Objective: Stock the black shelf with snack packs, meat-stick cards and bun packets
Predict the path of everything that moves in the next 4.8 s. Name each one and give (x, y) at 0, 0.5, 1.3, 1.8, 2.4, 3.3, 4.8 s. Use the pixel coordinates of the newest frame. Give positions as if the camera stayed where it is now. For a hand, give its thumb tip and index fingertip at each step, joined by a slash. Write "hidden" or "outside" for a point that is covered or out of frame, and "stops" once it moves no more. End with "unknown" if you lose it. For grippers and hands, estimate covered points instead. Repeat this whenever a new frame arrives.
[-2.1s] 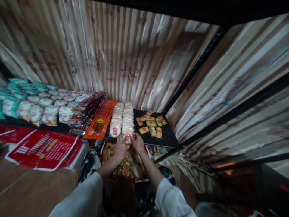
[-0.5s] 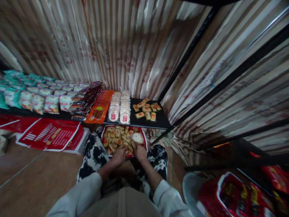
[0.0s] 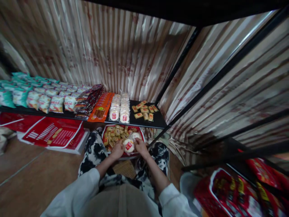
round white rice cracker packet with red label: (129, 146) (123, 134) (115, 117) (115, 117) (115, 117) (116, 118) (117, 112)
right hand: (133, 140)/(132, 142) (127, 132)/(128, 133) (119, 116)/(119, 117) (120, 115)/(121, 111) (123, 120)/(121, 118) (135, 134)/(133, 132) (114, 99)/(114, 100)

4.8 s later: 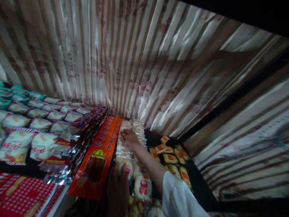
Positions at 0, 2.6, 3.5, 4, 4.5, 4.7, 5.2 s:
round white rice cracker packet with red label: (156, 213) (156, 213) (156, 213) (154, 215) outside outside outside
left hand: (123, 174)/(125, 165) (143, 188)/(144, 183) (142, 188)/(144, 183) outside/(151, 216) outside outside outside
right hand: (119, 135)/(119, 134) (136, 125)/(136, 123) (142, 121)/(140, 121) (163, 203)/(157, 205) outside/(148, 205) outside/(151, 206) outside

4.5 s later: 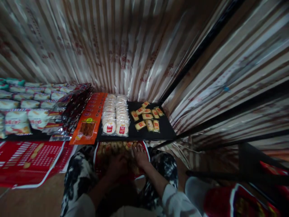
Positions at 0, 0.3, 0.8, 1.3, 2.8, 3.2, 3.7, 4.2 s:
round white rice cracker packet with red label: (133, 150) (134, 152) (131, 155) (118, 150) (109, 130) stops
round white rice cracker packet with red label: hidden hidden hidden hidden hidden (136, 153) (130, 158) (124, 153)
left hand: (124, 162)/(128, 163) (121, 165)/(127, 164) (121, 155)/(123, 151) (116, 152)/(113, 148) (117, 150)/(121, 146) (124, 165)/(127, 167) (121, 162)/(124, 161) (120, 155)/(120, 154)
right hand: (137, 157)/(133, 146) (134, 158)/(134, 145) (135, 148)/(128, 152) (125, 147)/(122, 144) (135, 155)/(137, 148) (134, 160)/(138, 150) (136, 155)/(133, 157) (129, 152)/(127, 152)

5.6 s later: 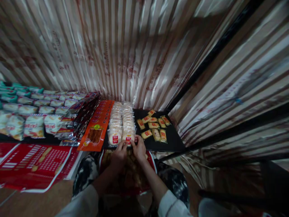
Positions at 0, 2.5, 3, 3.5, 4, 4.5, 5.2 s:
left hand: (124, 149)/(128, 143) (115, 103)/(115, 103) (115, 102)/(115, 102) (115, 106)/(115, 105) (114, 104)/(114, 104) (114, 107)/(115, 107) (115, 109)/(115, 109)
right hand: (132, 140)/(134, 137) (122, 102)/(120, 102) (120, 103)/(120, 104) (121, 103)/(120, 103) (121, 105)/(121, 106) stops

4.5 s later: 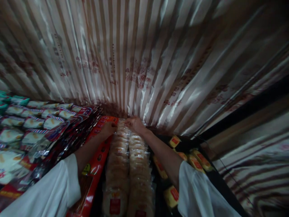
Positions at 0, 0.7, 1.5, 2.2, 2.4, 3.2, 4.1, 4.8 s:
left hand: (117, 129)/(117, 129) (117, 133)/(117, 134) (116, 138)/(113, 139) (114, 140)/(111, 143) (114, 141)/(114, 142) (113, 149)/(111, 151) unknown
right hand: (125, 125)/(125, 125) (125, 128)/(126, 129) (124, 131)/(126, 133) (122, 136)/(123, 137) (123, 136)/(123, 136) (122, 141)/(121, 140) (124, 148)/(123, 149) (124, 147)/(123, 149)

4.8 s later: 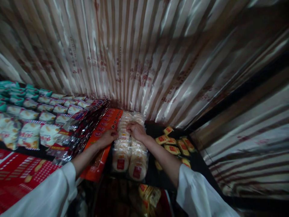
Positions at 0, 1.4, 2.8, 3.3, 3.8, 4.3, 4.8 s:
round white rice cracker packet with red label: (137, 171) (137, 171) (137, 171) (137, 171) (137, 171) (137, 170) (138, 180)
right hand: (128, 130)/(127, 132) (126, 139)/(126, 138) (127, 143)/(127, 144) (127, 142)/(127, 143) (140, 140)/(138, 140) (150, 168)/(150, 161) (146, 181)/(146, 173)

